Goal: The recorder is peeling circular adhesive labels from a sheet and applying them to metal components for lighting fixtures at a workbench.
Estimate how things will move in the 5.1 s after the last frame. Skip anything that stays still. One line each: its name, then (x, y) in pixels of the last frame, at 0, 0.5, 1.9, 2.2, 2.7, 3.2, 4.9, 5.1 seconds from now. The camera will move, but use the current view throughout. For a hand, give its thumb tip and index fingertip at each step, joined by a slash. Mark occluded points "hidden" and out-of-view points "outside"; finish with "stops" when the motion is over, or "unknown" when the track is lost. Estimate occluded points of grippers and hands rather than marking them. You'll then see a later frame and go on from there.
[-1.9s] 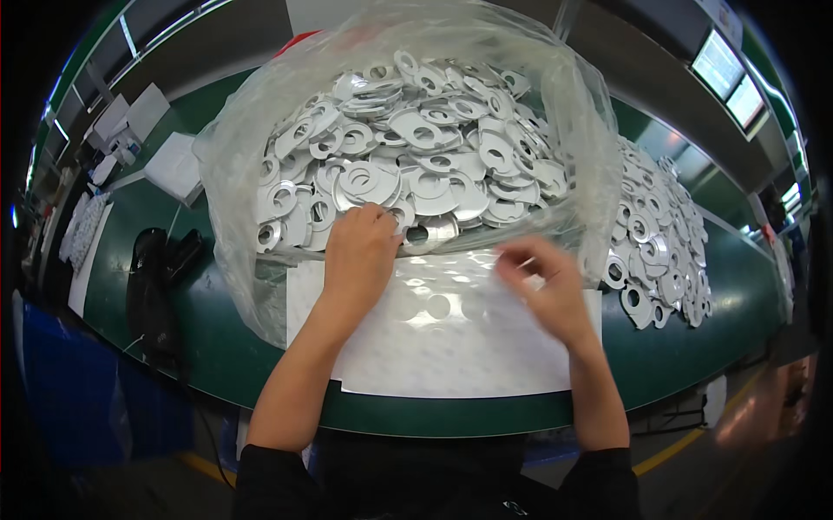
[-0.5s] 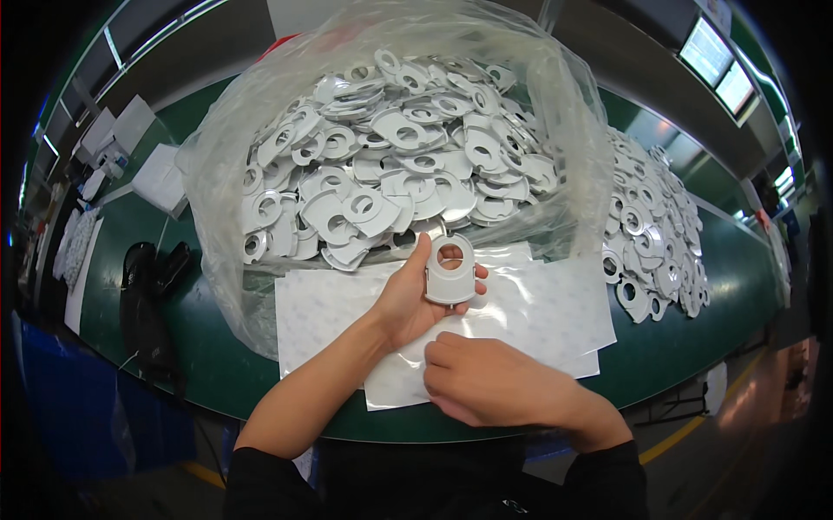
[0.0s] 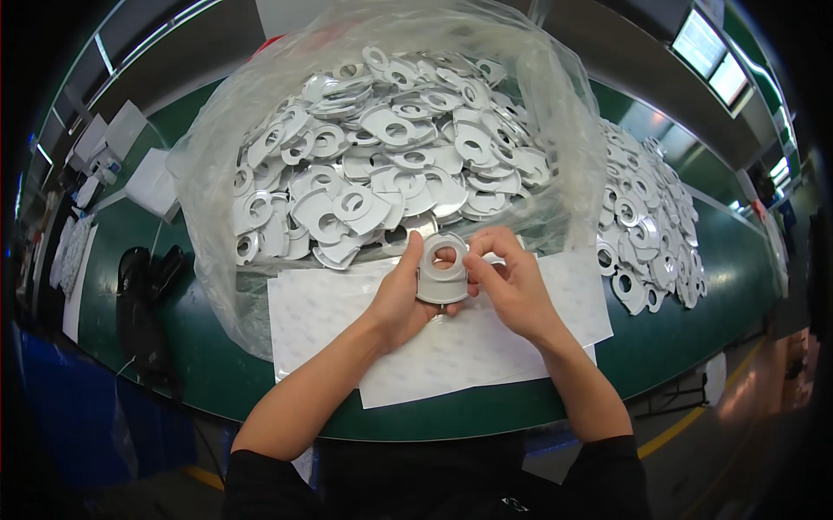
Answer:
white metal plate with hole: (442, 269) (442, 269) (446, 274) (450, 282) (448, 285) (448, 284) hidden hidden
white metal plate with hole: (361, 209) (361, 209) (361, 209) (361, 209) (361, 209) (361, 209) (428, 252) (433, 258)
clear ring-shaped adhesive label: (445, 252) (444, 252) (448, 257) (453, 268) (452, 270) (454, 271) hidden hidden
left hand: (413, 231)/(462, 258) (411, 232)/(459, 260) (412, 234)/(466, 264) (415, 238)/(471, 276) (410, 230)/(459, 279) (416, 227)/(472, 278) (408, 231)/(443, 236) (394, 227)/(446, 239)
right hand: (471, 258)/(471, 262) (465, 261)/(462, 265) (471, 257)/(464, 254) (469, 253)/(472, 266) (463, 280)/(492, 273) (477, 259)/(480, 266) (442, 358)/(433, 353) (477, 289)/(488, 273)

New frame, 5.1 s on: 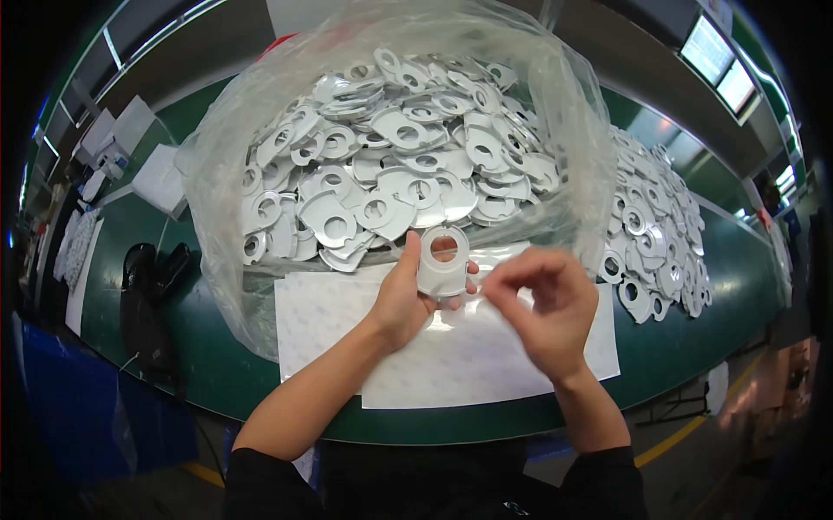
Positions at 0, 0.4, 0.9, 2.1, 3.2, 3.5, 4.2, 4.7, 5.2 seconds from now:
white metal plate with hole: (442, 263) (447, 269) (446, 271) (445, 275) (444, 273) (444, 272) (444, 274) (455, 283) (461, 294)
clear ring-shaped adhesive label: (461, 286) (452, 255) (469, 249) (471, 248) (453, 255) (449, 257) (445, 257) (459, 268) (469, 277)
left hand: (404, 231)/(456, 243) (415, 235)/(467, 260) (413, 231)/(460, 264) (431, 244)/(458, 268) (414, 234)/(461, 269) (421, 238)/(461, 271) (446, 265)/(456, 253) (464, 278)/(469, 255) (446, 253)/(474, 252)
right hand: (487, 295)/(500, 280) (478, 254)/(486, 243) (495, 244)/(506, 234) (498, 244)/(510, 237) unknown

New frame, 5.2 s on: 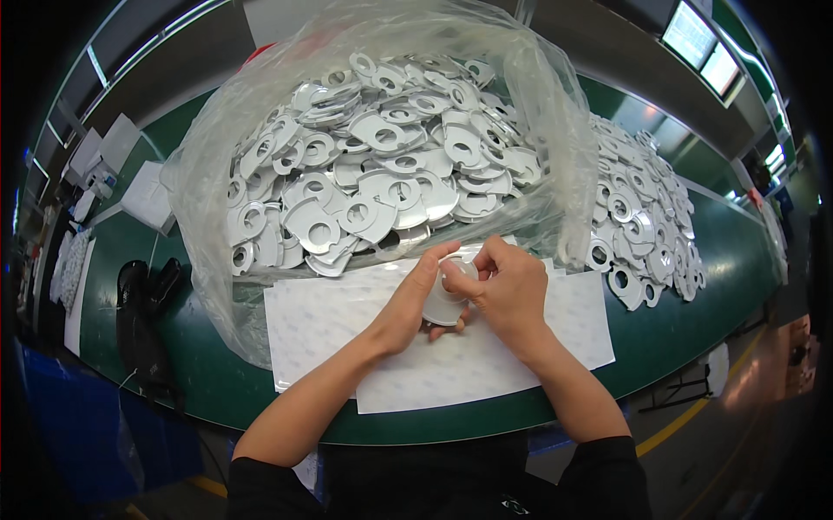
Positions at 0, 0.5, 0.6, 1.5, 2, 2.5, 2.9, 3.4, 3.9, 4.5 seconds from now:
white metal plate with hole: (367, 217) (367, 217) (367, 217) (361, 221) (388, 234) (419, 241) (429, 263) hidden hidden (432, 269)
clear ring-shaped adhesive label: hidden hidden hidden hidden hidden hidden (449, 249) (434, 254) stops
glossy white label sheet: (483, 341) (483, 341) (483, 341) (474, 339) (498, 339) stops
left hand: (427, 252)/(458, 250) (414, 230)/(461, 256) (418, 232)/(464, 259) (371, 243)/(356, 222) (397, 238)/(411, 229) (380, 232)/(431, 223) (391, 232)/(448, 246) unknown
right hand: (452, 270)/(485, 276) (465, 269)/(478, 277) (465, 264)/(476, 275) (415, 338)/(411, 308) (445, 330)/(449, 303) (459, 329)/(467, 319) (472, 256)/(474, 259) (454, 256)/(452, 260) stops

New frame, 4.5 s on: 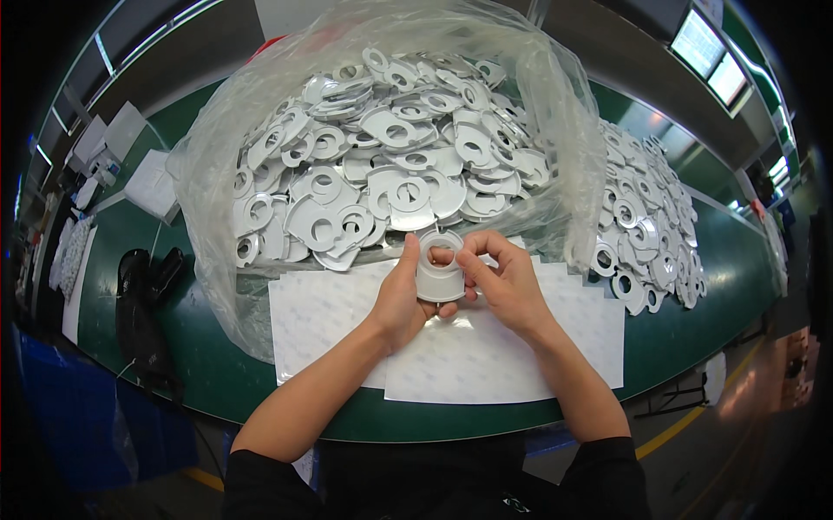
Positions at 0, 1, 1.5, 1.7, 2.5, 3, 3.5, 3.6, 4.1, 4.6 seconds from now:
white metal plate with hole: (440, 266) (445, 269) (453, 284) (449, 280) (649, 157) hidden hidden hidden hidden hidden
white metal plate with hole: (314, 224) (314, 224) (314, 224) (314, 224) (305, 222) (300, 221) (426, 259) (430, 261) (440, 269) (436, 270)
clear ring-shaped adhesive label: (441, 251) (448, 254) (458, 271) (454, 267) hidden hidden hidden hidden hidden hidden
clear ring-shaped adhesive label: hidden hidden hidden hidden hidden hidden hidden hidden (461, 252) (437, 254)
left hand: (406, 233)/(458, 261) (409, 236)/(464, 266) (420, 244)/(475, 288) (411, 233)/(465, 283) (349, 231)/(360, 190) (322, 230)/(312, 190) (388, 222)/(456, 239) (391, 224)/(461, 242) (404, 228)/(458, 258) (401, 230)/(453, 263)
right hand: (461, 257)/(462, 264) (471, 254)/(463, 251) (457, 264)/(495, 275) (450, 279)/(492, 275) (627, 193)/(614, 182) (421, 362)/(414, 335) (426, 365)/(426, 343) (428, 364)/(431, 346) (483, 259)/(485, 262) (460, 258)/(458, 263)

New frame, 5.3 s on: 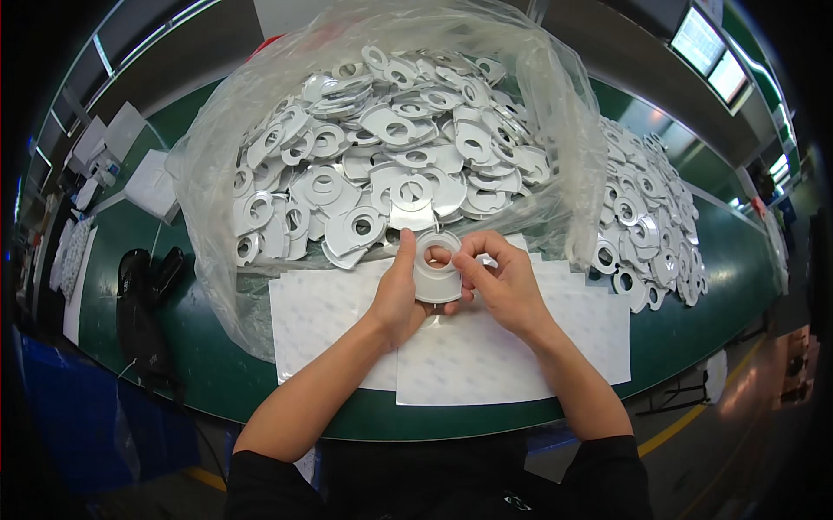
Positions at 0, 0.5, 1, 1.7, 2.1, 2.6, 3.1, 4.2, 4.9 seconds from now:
white metal plate with hole: (437, 268) (436, 268) (444, 272) (448, 282) (447, 282) hidden hidden hidden hidden
white metal plate with hole: (354, 230) (354, 230) (354, 230) (354, 230) (354, 230) (358, 227) (362, 225) (449, 268) (446, 269)
clear ring-shaped adhesive label: (437, 252) (438, 253) (446, 256) (451, 267) (450, 269) hidden hidden hidden hidden
left hand: (402, 227)/(453, 262) (400, 229)/(445, 259) (406, 232)/(461, 271) (406, 229)/(459, 277) (410, 226)/(454, 278) (376, 236)/(359, 201) (373, 244)/(362, 210) (416, 236)/(466, 256) (414, 237)/(465, 257)
right hand: (456, 258)/(457, 266) (455, 266)/(466, 254) (467, 255)/(459, 253) (451, 277)/(494, 279) (473, 266)/(484, 271) (613, 191)/(611, 175) (431, 390)/(425, 372) (482, 251)/(481, 255) (470, 258)/(469, 264)

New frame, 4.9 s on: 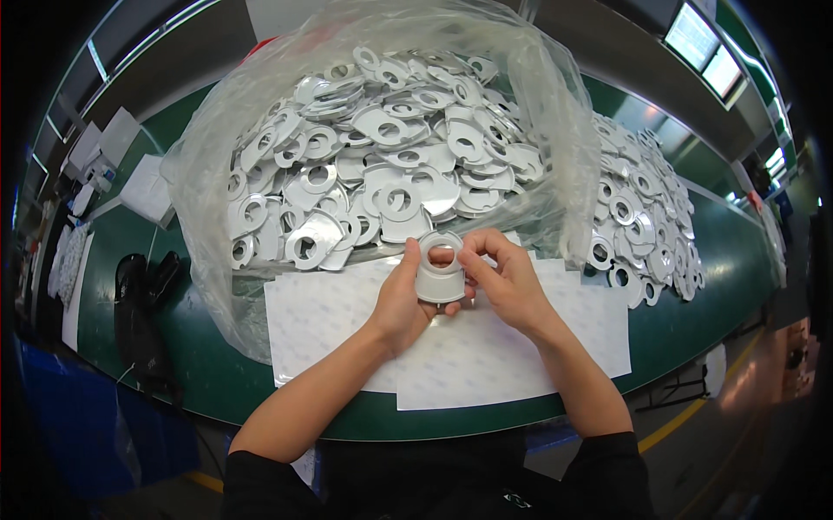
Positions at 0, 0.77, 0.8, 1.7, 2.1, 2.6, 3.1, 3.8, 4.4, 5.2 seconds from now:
white metal plate with hole: (440, 268) (438, 268) (439, 267) (451, 282) (451, 281) (448, 281) hidden hidden hidden hidden
white metal plate with hole: (401, 211) (401, 211) (401, 211) (401, 211) (401, 211) (401, 211) (403, 211) (383, 233) (406, 256) (437, 270)
clear ring-shaped adhesive label: (441, 251) (440, 254) (440, 253) (454, 267) (454, 267) (452, 268) hidden hidden hidden hidden
clear ring-shaped adhesive label: hidden hidden hidden hidden hidden hidden hidden hidden (438, 310) (439, 255)
left hand: (408, 237)/(459, 255) (405, 238)/(454, 257) (403, 238)/(452, 257) (413, 243)/(472, 280) (409, 239)/(463, 277) (407, 230)/(468, 276) (414, 231)/(399, 193) (411, 260)/(395, 236) (413, 290)/(402, 257) (402, 238)/(459, 256)
right hand: (464, 256)/(463, 262) (463, 257)/(470, 249) (463, 257)/(470, 246) (461, 254)/(478, 272) (452, 274)/(493, 271) (475, 257)/(481, 267) (532, 217)/(530, 201) (433, 336)/(434, 310) (473, 303)/(485, 290) (464, 252)/(473, 241)

